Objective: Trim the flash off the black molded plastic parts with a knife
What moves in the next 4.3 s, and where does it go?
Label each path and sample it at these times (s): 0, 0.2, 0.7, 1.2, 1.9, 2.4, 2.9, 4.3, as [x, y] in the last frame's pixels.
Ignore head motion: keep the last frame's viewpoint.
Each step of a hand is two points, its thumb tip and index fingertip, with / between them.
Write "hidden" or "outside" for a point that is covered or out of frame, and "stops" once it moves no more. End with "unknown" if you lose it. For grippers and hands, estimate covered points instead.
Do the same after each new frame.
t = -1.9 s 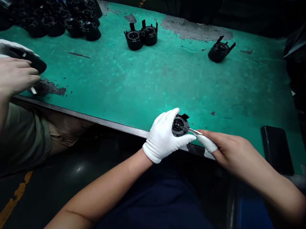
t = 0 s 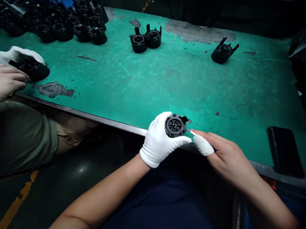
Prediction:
black molded plastic part: [175, 126] [174, 126] [174, 125] [175, 124] [172, 124] [171, 119] [172, 121] [172, 123]
slim metal utility knife: [194, 134] [188, 130] [188, 127] [193, 134] [194, 131] [187, 128] [197, 125] [188, 137]
left hand: [191, 141]/[171, 114] [190, 140]/[170, 115] [189, 137]/[173, 114] [192, 138]/[171, 114] [186, 140]/[174, 111] [176, 135]/[178, 106] [183, 137]/[175, 108] [189, 139]/[171, 113]
right hand: [198, 143]/[188, 134] [196, 136]/[189, 129] [195, 134]/[190, 126] [200, 140]/[192, 133] [201, 139]/[195, 132] [195, 131]/[187, 125] [201, 133]/[197, 127] [198, 145]/[185, 137]

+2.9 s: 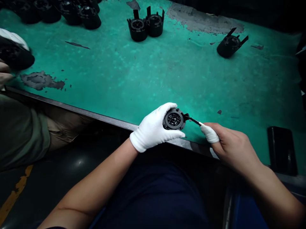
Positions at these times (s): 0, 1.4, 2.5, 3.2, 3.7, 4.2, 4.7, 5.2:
black molded plastic part: [174, 120] [174, 122] [160, 112] [164, 117] [165, 117] [165, 117] [169, 118] [159, 120]
slim metal utility knife: [200, 124] [189, 136] [205, 126] [183, 118] [180, 117] [180, 115] [179, 114] [182, 126]
left hand: [185, 137]/[177, 106] [192, 139]/[173, 111] [155, 110]/[144, 85] [173, 129]/[169, 99] [174, 128]/[169, 98] [176, 128]/[168, 99] [177, 123]/[166, 101] [171, 138]/[158, 97]
right hand: [204, 133]/[200, 127] [199, 145]/[186, 136] [212, 136]/[202, 128] [194, 122]/[183, 116] [188, 122]/[181, 115] [188, 121]/[182, 114] [187, 119]/[181, 112] [191, 133]/[181, 125]

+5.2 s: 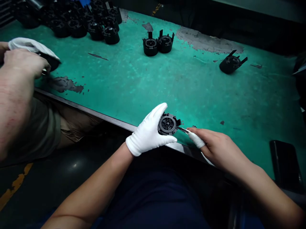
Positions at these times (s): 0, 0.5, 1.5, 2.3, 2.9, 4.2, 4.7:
black molded plastic part: [167, 124] [169, 123] [169, 124] [168, 122] [167, 122] [160, 111] [160, 110]
slim metal utility knife: [188, 132] [187, 130] [182, 131] [174, 144] [168, 149] [177, 116] [179, 108]
left hand: [177, 142]/[168, 104] [177, 137]/[172, 107] [177, 137]/[174, 108] [178, 134]/[165, 111] [180, 136]/[162, 112] [171, 118]/[153, 96] [170, 117]/[155, 96]
right hand: [197, 139]/[187, 131] [198, 139]/[186, 130] [201, 140]/[182, 129] [174, 146]/[167, 149] [166, 153]/[162, 154] [188, 118]/[178, 111] [191, 113]/[180, 106]

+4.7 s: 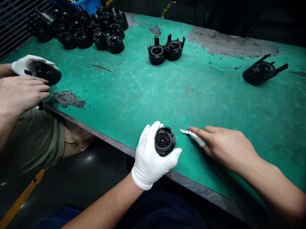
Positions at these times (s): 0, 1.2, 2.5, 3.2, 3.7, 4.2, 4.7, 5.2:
black molded plastic part: [164, 141] [195, 189] [191, 188] [190, 217] [169, 186] [170, 184] [169, 183] [166, 181]
slim metal utility knife: [189, 132] [207, 203] [205, 208] [200, 203] [183, 192] [181, 186] stops
left hand: [176, 149]/[158, 124] [206, 207]/[207, 191] [196, 187]/[202, 183] outside/[195, 190] [177, 191]/[179, 179] [175, 186]/[186, 185] [175, 187]/[186, 185] [172, 189]/[182, 194]
right hand: [203, 140]/[190, 129] [214, 216]/[196, 197] [196, 211]/[195, 186] [194, 211]/[182, 195] [186, 198]/[179, 211] [183, 191]/[172, 183] [185, 191]/[173, 187] [186, 193]/[175, 196]

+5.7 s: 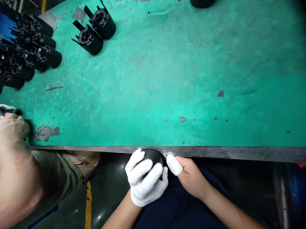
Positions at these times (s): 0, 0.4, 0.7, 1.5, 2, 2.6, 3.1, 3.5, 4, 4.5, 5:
black molded plastic part: [152, 161] [152, 162] [152, 161] [105, 89] [95, 53] stops
black molded plastic part: [203, 3] [203, 3] [203, 3] [203, 3] [203, 3] [160, 71] [157, 133] [155, 136] [131, 125] [136, 120] [125, 130]
slim metal utility knife: [166, 156] [166, 157] [167, 157] [193, 113] [223, 62] [153, 68] [183, 138] [182, 116] [192, 107] [163, 114] [182, 105]
left hand: [160, 164]/[162, 169] [160, 164]/[161, 170] [160, 166]/[162, 171] [109, 94]/[90, 73] [137, 101]/[139, 89] [102, 156]/[60, 142] [161, 152]/[141, 120] [160, 149]/[144, 120] [110, 128]/[99, 105] [152, 129]/[126, 102] [118, 134]/[109, 105]

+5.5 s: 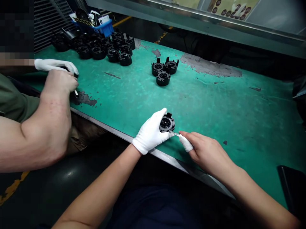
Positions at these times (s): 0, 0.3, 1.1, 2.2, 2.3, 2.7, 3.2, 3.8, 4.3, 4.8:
black molded plastic part: [166, 123] [167, 123] [178, 144] [179, 143] [179, 143] [178, 144] stops
slim metal utility knife: [179, 135] [181, 134] [196, 148] [189, 149] [189, 150] [198, 150] [203, 149] [188, 150] [190, 150] [193, 146]
left hand: [174, 133]/[166, 109] [173, 133]/[167, 110] [191, 165]/[180, 126] [191, 159]/[183, 129] [190, 159]/[182, 129] [192, 161]/[183, 130] [192, 170]/[180, 125] [195, 164]/[181, 129] stops
right hand: [188, 143]/[179, 134] [191, 141]/[182, 133] [208, 159]/[196, 148] [199, 163]/[192, 150] [199, 164]/[193, 151] [203, 164]/[198, 150] [209, 157]/[200, 150] [198, 159]/[189, 150] [197, 158]/[190, 149] [200, 157]/[195, 154]

